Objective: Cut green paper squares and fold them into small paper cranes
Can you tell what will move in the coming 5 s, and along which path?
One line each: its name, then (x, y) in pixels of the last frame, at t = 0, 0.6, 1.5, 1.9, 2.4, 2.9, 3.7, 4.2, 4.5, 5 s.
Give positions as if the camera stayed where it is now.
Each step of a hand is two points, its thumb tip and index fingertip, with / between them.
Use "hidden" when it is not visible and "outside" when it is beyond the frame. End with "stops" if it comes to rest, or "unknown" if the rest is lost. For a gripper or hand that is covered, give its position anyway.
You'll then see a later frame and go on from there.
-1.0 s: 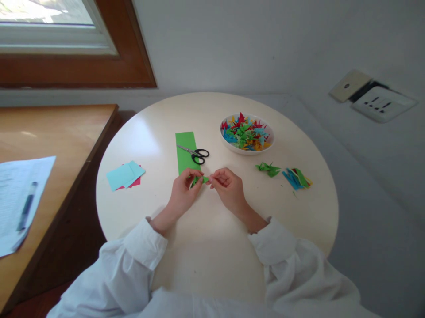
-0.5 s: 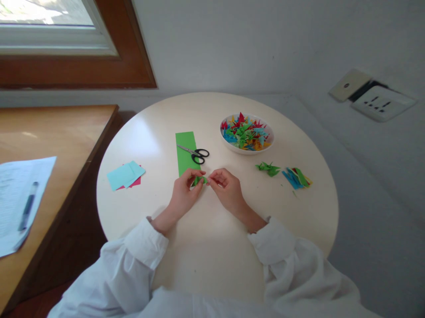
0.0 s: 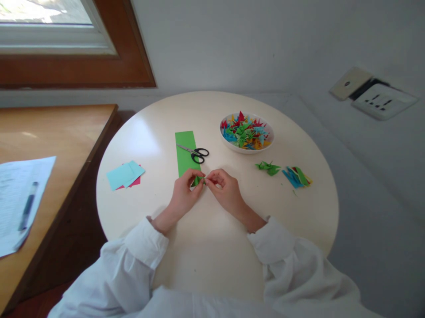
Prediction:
small folded green paper crane: (199, 180) (201, 180) (210, 171) (213, 168) (211, 168) (211, 168) (213, 170) (214, 174) (213, 173) (210, 174)
left hand: (203, 181)/(203, 178) (202, 181)/(202, 180) (210, 176)/(209, 176) (215, 173)/(206, 168) (213, 173)/(206, 165) (212, 171)/(206, 164) (209, 176)/(210, 169) (214, 174)/(213, 173) (215, 174)/(212, 171) (214, 174)/(213, 174)
right hand: (206, 181)/(207, 180) (208, 181)/(209, 181) (214, 173)/(212, 173) (216, 172)/(212, 172) (216, 172)/(208, 170) (215, 173)/(206, 169) (215, 173)/(215, 172) (216, 178)/(216, 179) (214, 178)/(214, 177) (212, 177)/(211, 179)

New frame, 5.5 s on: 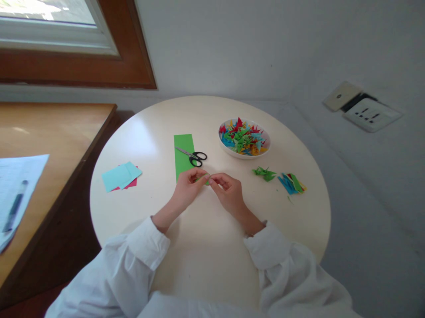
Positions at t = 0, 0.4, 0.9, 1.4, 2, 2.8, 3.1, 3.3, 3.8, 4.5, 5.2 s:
right hand: (209, 180)/(208, 181) (210, 178)/(209, 181) (209, 178)/(210, 180) (214, 173)/(215, 176) (210, 177)/(210, 183) (206, 179)/(207, 184) (207, 178)/(208, 184) (205, 181)/(207, 184) (205, 183)/(208, 187) (212, 174)/(213, 177) (216, 174)/(220, 171)

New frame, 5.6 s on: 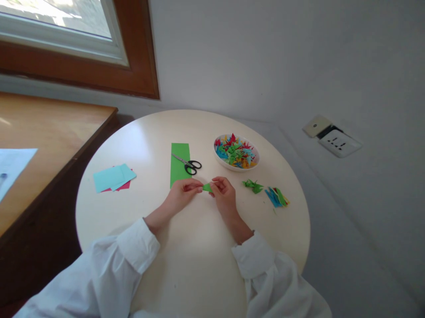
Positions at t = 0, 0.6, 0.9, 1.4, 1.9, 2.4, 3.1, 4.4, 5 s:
right hand: (210, 184)/(213, 182) (203, 189)/(207, 185) stops

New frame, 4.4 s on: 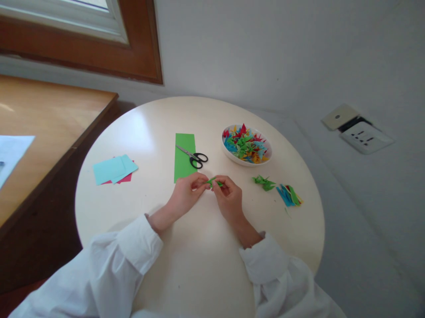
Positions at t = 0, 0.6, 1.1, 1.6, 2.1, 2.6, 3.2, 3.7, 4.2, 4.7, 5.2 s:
small folded green paper crane: (214, 183) (214, 184) (215, 185) (214, 185) (214, 185) (208, 179) (207, 181) (204, 182) stops

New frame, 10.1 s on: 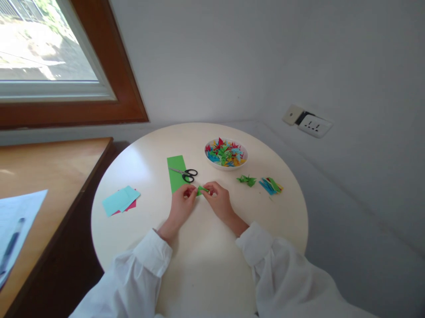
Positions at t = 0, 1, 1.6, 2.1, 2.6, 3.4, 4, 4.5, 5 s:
right hand: (201, 191)/(202, 189) (203, 189)/(201, 189) (202, 191)/(197, 191) (202, 193)/(194, 192) (203, 194)/(194, 190) (207, 188)/(207, 184) (208, 189)/(205, 188) (201, 194)/(203, 191) (201, 194)/(203, 192)

